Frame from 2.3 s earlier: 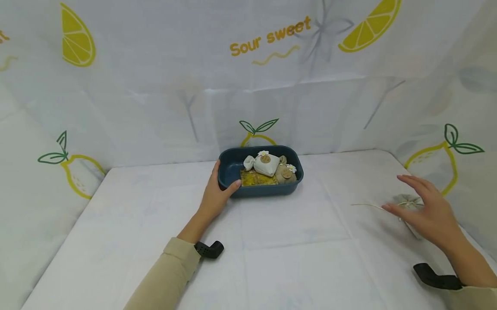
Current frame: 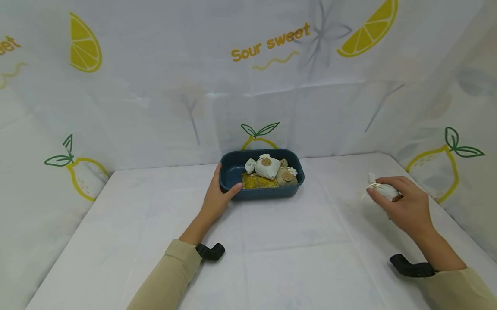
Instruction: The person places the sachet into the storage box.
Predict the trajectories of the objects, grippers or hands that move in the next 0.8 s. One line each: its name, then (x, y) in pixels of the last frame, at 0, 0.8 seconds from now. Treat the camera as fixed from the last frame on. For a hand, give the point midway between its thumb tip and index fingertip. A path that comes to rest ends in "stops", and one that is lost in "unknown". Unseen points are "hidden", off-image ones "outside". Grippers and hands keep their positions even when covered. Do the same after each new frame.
white drawstring sachet: (384, 190) (306, 155)
right hand: (380, 189) (303, 154)

